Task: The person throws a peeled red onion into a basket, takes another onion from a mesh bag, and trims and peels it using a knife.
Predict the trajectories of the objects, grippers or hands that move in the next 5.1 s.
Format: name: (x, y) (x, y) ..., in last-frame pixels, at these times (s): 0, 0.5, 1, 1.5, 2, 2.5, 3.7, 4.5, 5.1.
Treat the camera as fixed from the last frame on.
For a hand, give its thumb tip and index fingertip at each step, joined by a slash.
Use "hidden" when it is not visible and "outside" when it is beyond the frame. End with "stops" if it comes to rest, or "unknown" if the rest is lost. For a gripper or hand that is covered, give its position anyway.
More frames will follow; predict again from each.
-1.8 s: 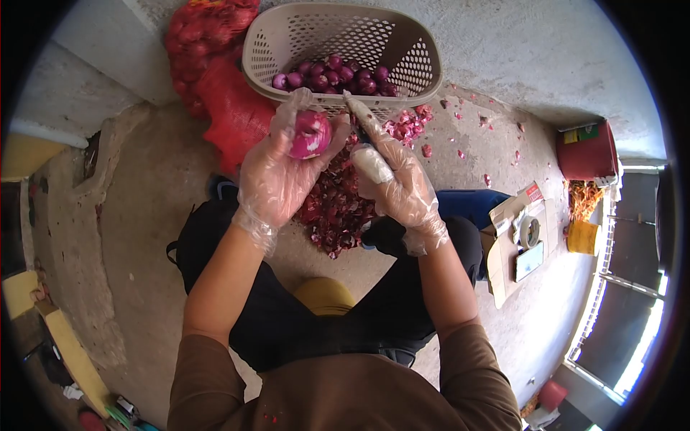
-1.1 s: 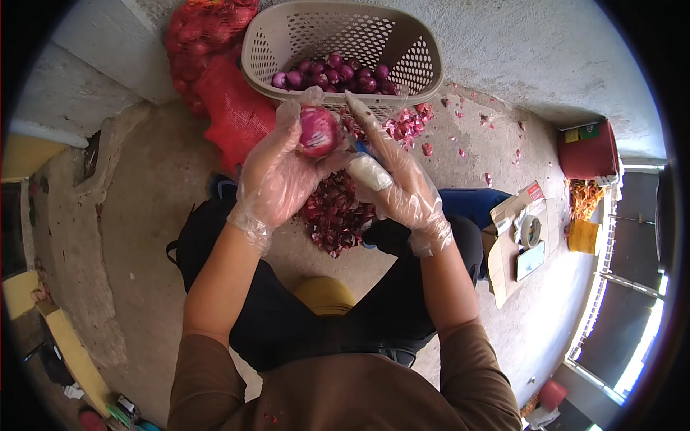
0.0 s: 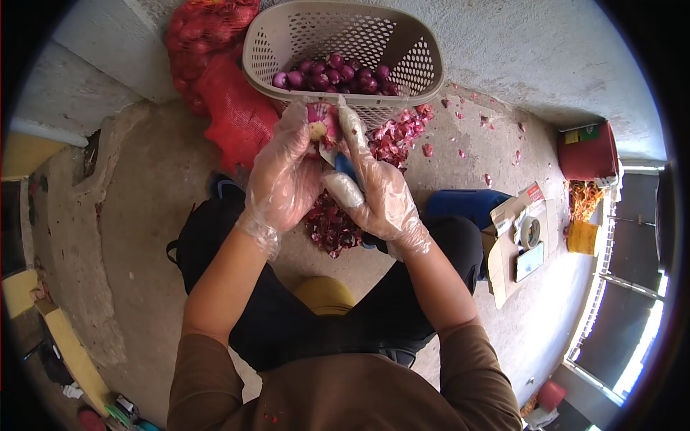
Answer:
small knife with blue handle: (339, 161) (339, 160) (340, 147) (383, 118) (356, 152) (358, 135) (346, 149) (363, 149) (358, 151)
left hand: (304, 121)/(329, 97) (306, 125)/(311, 87) (311, 133)/(305, 92) (303, 130)/(315, 92) (321, 143)/(304, 92) (320, 133)/(318, 92) (307, 130)/(317, 84) (310, 124)/(322, 85) (301, 116)/(326, 92)
right hand: (327, 179)/(352, 109) (331, 177)/(348, 107) (335, 168)/(343, 109) (372, 139)/(378, 95) (346, 173)/(354, 108) (358, 156)/(356, 109) (344, 174)/(339, 115) (356, 164)/(374, 89) (350, 172)/(349, 114)

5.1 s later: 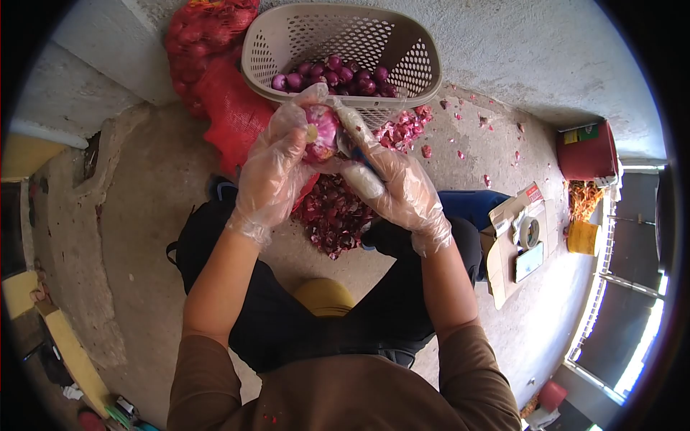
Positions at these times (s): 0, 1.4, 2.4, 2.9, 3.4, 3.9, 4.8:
left hand: (297, 118)/(323, 95) (288, 115)/(320, 91) (306, 125)/(325, 98) (289, 122)/(313, 92) (301, 127)/(327, 96) (299, 131)/(309, 100) (284, 116)/(308, 91)
right hand: (347, 174)/(345, 116) (347, 173)/(361, 100) (353, 164)/(347, 117) (347, 173)/(360, 100) (348, 165)/(345, 121) (345, 178)/(349, 108) (350, 163)/(353, 108)

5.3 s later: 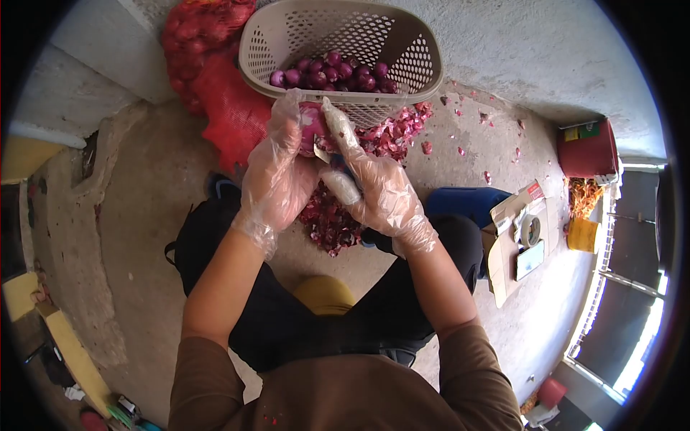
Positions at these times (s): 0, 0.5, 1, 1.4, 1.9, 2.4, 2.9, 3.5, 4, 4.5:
red onion: (310, 129) (307, 131) (310, 135) (307, 130) (308, 133) (306, 129) (312, 132) (317, 134) (318, 137) (326, 137)
small knife with blue handle: (332, 159) (334, 159) (340, 149) (340, 158) (337, 148) (365, 124) (340, 158) (342, 161) (344, 147) (359, 132)
left hand: (287, 115)/(311, 88) (289, 113)/(301, 98) (292, 118)/(306, 100) (290, 111)/(302, 104) (287, 114)/(313, 104) (268, 112)/(305, 96) (283, 117)/(312, 90) (294, 126)/(310, 95) (299, 130)/(315, 101) (294, 124)/(324, 96)
right hand: (326, 178)/(338, 107) (330, 176)/(332, 112) (334, 170)/(334, 109) (334, 174)/(337, 107) (334, 168)/(331, 113) (353, 153)/(357, 112) (331, 176)/(351, 100) (335, 178)/(352, 108) (342, 171)/(340, 122) (355, 154)/(358, 108)

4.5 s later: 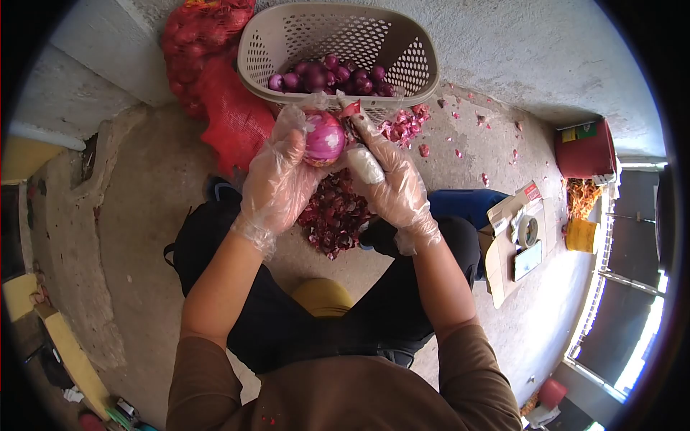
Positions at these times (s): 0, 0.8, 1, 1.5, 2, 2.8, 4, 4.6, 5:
red onion: (321, 138) (314, 140) (311, 142) (314, 140) (311, 137) (301, 132) (303, 132) (315, 146) (312, 142)
small knife with blue handle: (355, 134) (345, 166) (338, 164) (355, 135) (349, 163) (358, 151) (364, 153) (362, 140) (357, 166)
left hand: (290, 125)/(320, 99) (293, 129)/(309, 91) (301, 131)/(310, 96) (290, 127)/(311, 95) (287, 121)/(310, 95) (272, 121)/(296, 91) (275, 124)/(296, 91) (287, 127)/(309, 98) (283, 124)/(315, 97)
right hand: (350, 155)/(353, 110) (336, 183)/(343, 113) (332, 179)/(332, 118) (348, 156)/(350, 111) (337, 178)/(342, 115) (345, 165)/(359, 97) (346, 160)/(369, 88) (352, 159)/(353, 109) (344, 182)/(336, 123)

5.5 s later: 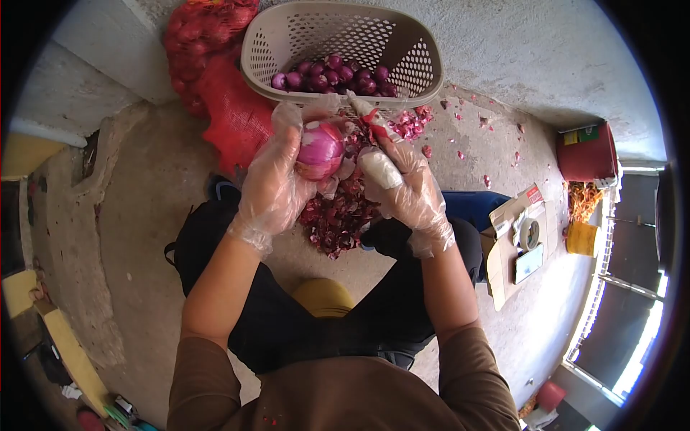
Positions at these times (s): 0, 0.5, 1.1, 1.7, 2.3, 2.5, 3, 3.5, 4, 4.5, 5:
red onion: (319, 151) (315, 156) (311, 161) (314, 165) (315, 168) (318, 169) (314, 165) (320, 170) (320, 150) (305, 136) (297, 147)
small knife with blue handle: (373, 140) (357, 172) (354, 180) (356, 185) (347, 167) (364, 153) (353, 182) (360, 155) (381, 161) (359, 171) (363, 172)
left hand: (283, 119)/(327, 110) (282, 108)/(331, 112) (275, 107)/(335, 119) (279, 108)/(341, 138) (285, 113)/(338, 143) (279, 115)/(337, 139) (286, 108)/(341, 135) (288, 116)/(341, 143) (293, 121)/(333, 108) (293, 133)/(302, 99) (257, 114)/(303, 99)
right hand: (363, 161)/(357, 124) (345, 194)/(339, 147) (343, 196)/(333, 139) (342, 196)/(336, 144) (344, 187)/(344, 173) (356, 176)/(350, 151) (347, 205)/(337, 171) (353, 171)/(347, 158) (363, 177)/(368, 112) (341, 187)/(356, 104) (344, 190)/(356, 106)

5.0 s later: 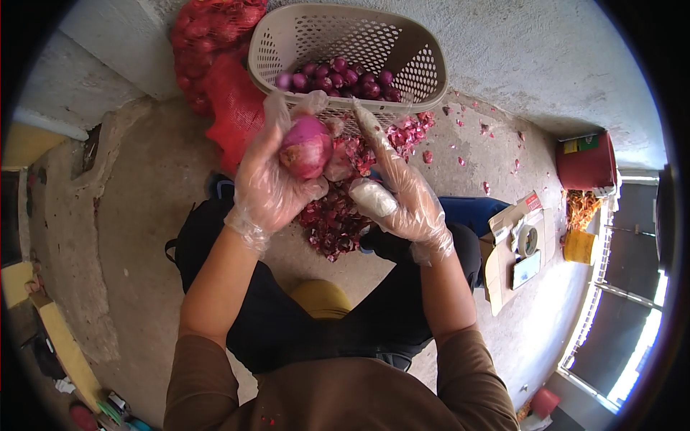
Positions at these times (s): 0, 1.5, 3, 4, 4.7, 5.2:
red onion: (306, 148) (314, 156) (333, 157) (322, 161) (332, 166) (327, 157)
small knife with blue handle: (370, 175) (362, 182) (368, 159) (366, 180) (373, 147) (387, 138)
left hand: (268, 113)/(313, 101) (277, 99)/(345, 130) (293, 107)/(342, 120) (307, 111)/(340, 136) (319, 132)/(342, 139) (311, 130)/(331, 118)
right hand: (351, 192)/(365, 110) (357, 207)/(343, 136) (362, 186)/(364, 118) (352, 202)/(354, 123) (365, 174)/(362, 116) (381, 161)/(375, 117)

